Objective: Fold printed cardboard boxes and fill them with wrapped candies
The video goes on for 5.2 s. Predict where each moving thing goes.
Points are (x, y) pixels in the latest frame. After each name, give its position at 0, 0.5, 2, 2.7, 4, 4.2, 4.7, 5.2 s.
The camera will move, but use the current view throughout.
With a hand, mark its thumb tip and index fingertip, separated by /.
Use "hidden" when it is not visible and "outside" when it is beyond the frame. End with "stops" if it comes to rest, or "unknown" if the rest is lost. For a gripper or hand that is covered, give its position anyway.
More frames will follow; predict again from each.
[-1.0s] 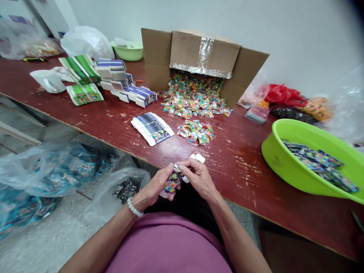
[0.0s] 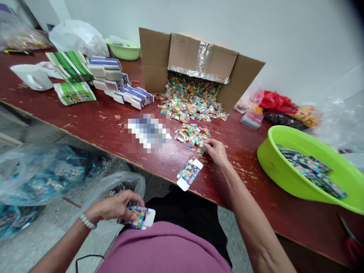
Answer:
printed purple candy box: (139, 218) (162, 193) (164, 197) (140, 189) hidden hidden hidden hidden
printed purple candy box: (189, 174) (189, 174) (189, 174) (194, 175) (175, 204) (173, 203) (177, 196) (182, 192)
wrapped candy packet: (201, 148) (191, 165) hidden hidden hidden hidden hidden hidden
left hand: (137, 220)/(143, 210) (168, 194)/(171, 185) (164, 169)/(179, 174) (144, 174)/(149, 170) (180, 220)/(184, 207) (181, 215)/(182, 204) (187, 195)/(182, 196) (178, 189)/(174, 171)
right hand: (203, 143)/(203, 144) (195, 160)/(197, 160) (171, 184)/(170, 187) (169, 194)/(174, 173) (180, 195)/(182, 196) (180, 195)/(178, 196) (183, 185)/(182, 188) (185, 181)/(185, 174)

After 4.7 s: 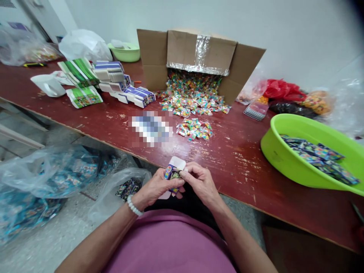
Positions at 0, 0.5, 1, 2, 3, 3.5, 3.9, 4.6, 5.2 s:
printed purple candy box: (173, 177) (177, 175) (172, 184) (171, 180) (159, 181) (172, 179) (168, 182) (168, 181) (163, 180)
wrapped candy packet: hidden hidden hidden hidden (192, 150) (182, 168) hidden hidden hidden
left hand: (186, 180)/(182, 183) (178, 176)/(174, 160) (176, 170)/(172, 161) (173, 161)/(182, 166) (160, 188)/(166, 181) (176, 186)/(182, 173) (173, 166)/(179, 169) (167, 158)/(182, 167) (169, 162)/(178, 168)
right hand: (182, 172)/(182, 175) (184, 168)/(184, 162) (180, 169)/(180, 169) (178, 172)/(175, 172) (196, 144)/(198, 145) (185, 163)/(184, 164) (176, 172)/(177, 162) (174, 168)/(172, 169) (172, 174)/(169, 175)

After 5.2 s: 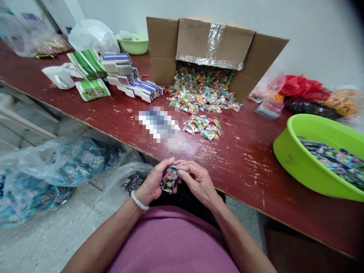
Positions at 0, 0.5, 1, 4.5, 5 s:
left hand: (176, 160)/(185, 166) (141, 165)/(141, 163) (139, 159)/(141, 151) unknown
right hand: (179, 173)/(176, 173) (175, 131)/(179, 125) (170, 129)/(177, 131) unknown

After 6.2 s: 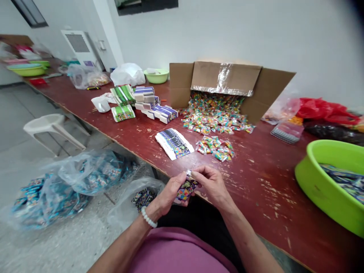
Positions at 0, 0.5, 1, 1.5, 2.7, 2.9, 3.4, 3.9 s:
printed purple candy box: (185, 190) (190, 188) (172, 220) (182, 193) (181, 194) (180, 193) (173, 193) (140, 184)
wrapped candy packet: hidden hidden (216, 158) (202, 174) hidden hidden hidden hidden
left hand: (187, 172)/(197, 184) (194, 176)/(197, 172) (167, 220)/(175, 212) (186, 196)/(190, 189) (181, 170)/(194, 179) (180, 170)/(191, 187) (179, 171)/(184, 183) (138, 168)/(142, 169)
right hand: (191, 172)/(192, 177) (203, 167)/(199, 168) (217, 159)/(219, 160) (207, 172)/(207, 170) (186, 183)/(184, 184) (184, 180)/(183, 181) (181, 182)/(176, 182) (190, 161)/(190, 156)

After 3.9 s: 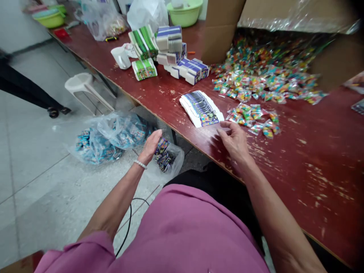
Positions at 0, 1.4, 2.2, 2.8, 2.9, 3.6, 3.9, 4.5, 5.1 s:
printed purple candy box: (209, 119) (209, 144) (210, 141) (209, 155) (208, 153) (210, 154) (212, 151) (207, 142) (222, 160)
wrapped candy packet: hidden hidden hidden hidden hidden hidden hidden (251, 130) (230, 145)
left hand: (159, 131)/(163, 132) (211, 150)/(218, 152) (210, 143)/(202, 123) (212, 138)/(205, 129) (210, 134)/(213, 141) (212, 135)/(218, 151) (220, 138)/(220, 140) (211, 139)/(205, 136) (227, 168)/(228, 156)
right hand: (217, 131)/(217, 125) (217, 123)/(214, 122) (216, 134)/(219, 126) (214, 137)/(215, 138) (216, 136)/(215, 139) (217, 140)/(214, 143) (225, 138)/(219, 137) (251, 130)/(252, 130) (234, 146)/(234, 144)

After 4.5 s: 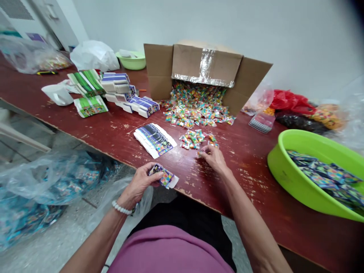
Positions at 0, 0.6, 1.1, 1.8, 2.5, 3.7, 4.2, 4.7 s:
printed purple candy box: (163, 176) (177, 192) (174, 191) (169, 192) (164, 191) hidden hidden hidden
printed purple candy box: hidden hidden hidden hidden hidden hidden (158, 172) (159, 182)
wrapped candy packet: (201, 152) (183, 174) hidden hidden hidden hidden hidden hidden
left hand: (166, 172)/(163, 168) (182, 200)/(184, 185) (178, 177)/(183, 181) (170, 167)/(184, 172) (163, 166)/(181, 172) (132, 173)/(133, 161) (148, 161)/(157, 162) (169, 185)/(168, 187)
right hand: (200, 153)/(202, 152) (186, 175)/(186, 172) (184, 175)/(186, 173) (177, 178)/(175, 178) (168, 178)/(170, 180) unknown

